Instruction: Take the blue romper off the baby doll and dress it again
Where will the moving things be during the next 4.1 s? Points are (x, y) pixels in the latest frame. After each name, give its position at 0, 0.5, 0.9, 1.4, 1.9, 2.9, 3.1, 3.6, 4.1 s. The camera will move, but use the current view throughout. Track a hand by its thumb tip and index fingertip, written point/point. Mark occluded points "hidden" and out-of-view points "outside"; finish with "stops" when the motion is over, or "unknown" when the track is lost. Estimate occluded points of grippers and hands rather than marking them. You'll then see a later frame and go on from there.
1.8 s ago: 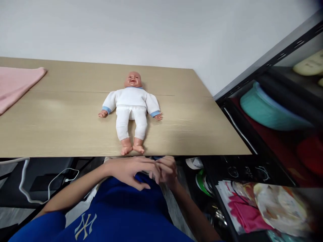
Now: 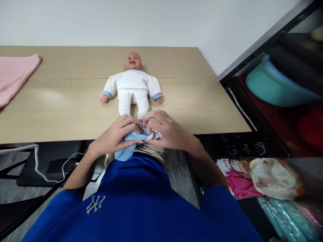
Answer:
blue romper with elephant bib: (132, 142) (134, 140) (138, 144) (134, 144) (134, 141) (134, 143) (137, 146) (133, 138) (136, 134)
left hand: (141, 143)/(140, 136) (130, 136)/(128, 133) (140, 139)/(142, 124) (139, 138)/(133, 128) (130, 129)/(129, 128) (123, 145)/(129, 138) (124, 147)/(129, 142) (126, 142)/(127, 142) (125, 133)/(124, 126)
right hand: (144, 138)/(145, 134) (149, 137)/(152, 128) (145, 131)/(147, 127) (141, 141)/(140, 133) (138, 146)/(136, 137) (138, 145)/(128, 137) (150, 164)/(131, 147) (129, 135)/(128, 129) (135, 129)/(131, 120)

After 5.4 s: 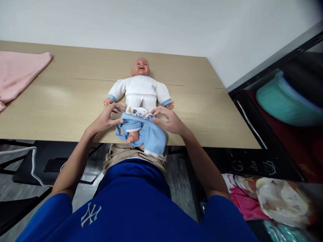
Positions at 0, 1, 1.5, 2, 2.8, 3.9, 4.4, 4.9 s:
blue romper with elephant bib: (142, 130) (153, 129) (151, 130) (153, 124) (152, 135) (148, 127) (149, 125) (144, 125)
left hand: (126, 122)/(125, 111) (151, 126)/(155, 124) (145, 133)/(148, 131) (150, 124)/(154, 123) (149, 131)/(151, 123) (148, 127)/(151, 122) (156, 129)/(151, 117) (137, 123)/(131, 121)
right hand: (151, 120)/(152, 118) (163, 142)/(165, 139) (164, 145)/(149, 134) (165, 128)/(159, 128) (162, 137)/(163, 130) (159, 129)/(160, 123) (162, 122)/(161, 118) (158, 120)/(157, 118)

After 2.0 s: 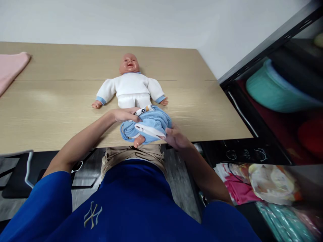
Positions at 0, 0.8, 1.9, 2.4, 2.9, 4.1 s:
blue romper with elephant bib: (147, 125) (147, 135) (142, 127) (143, 125) (138, 126) (134, 116)
left hand: (144, 126)/(148, 123) (143, 131)/(146, 123) (142, 128)/(145, 122) (150, 129)/(144, 117) (130, 125)/(124, 123) (124, 111)/(117, 107)
right hand: (159, 129)/(153, 128) (157, 136)/(158, 129) (154, 128)/(155, 122) (156, 121)/(155, 117) (152, 120)/(151, 117) (144, 102)/(143, 102)

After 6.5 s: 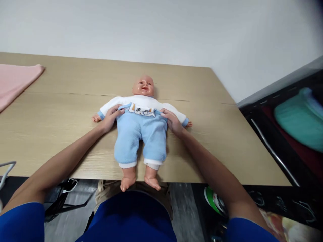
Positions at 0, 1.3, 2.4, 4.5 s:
baby doll in white top: (142, 122) (140, 113) (137, 113) (140, 114)
blue romper with elephant bib: (142, 132) (141, 126) (136, 120) (139, 123)
left hand: (125, 110)/(123, 112) (119, 100)/(121, 106) (110, 109)/(112, 108) (130, 90)/(130, 93)

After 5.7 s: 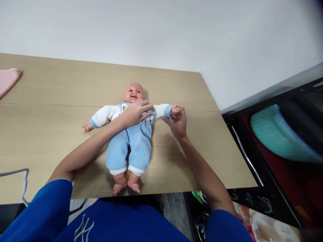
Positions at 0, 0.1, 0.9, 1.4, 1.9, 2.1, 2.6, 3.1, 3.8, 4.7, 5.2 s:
left hand: (154, 115)/(154, 113) (153, 118)/(155, 117) (150, 111)/(147, 111) (143, 108)/(145, 106) (140, 109)/(144, 108) (141, 109)/(144, 109) (127, 113)/(126, 112) (116, 121)/(112, 122) (128, 200)/(117, 162) (145, 186)/(146, 162) (143, 184)/(140, 168)
right hand: (161, 117)/(171, 109) (153, 118)/(161, 110) (157, 115)/(155, 119) unknown

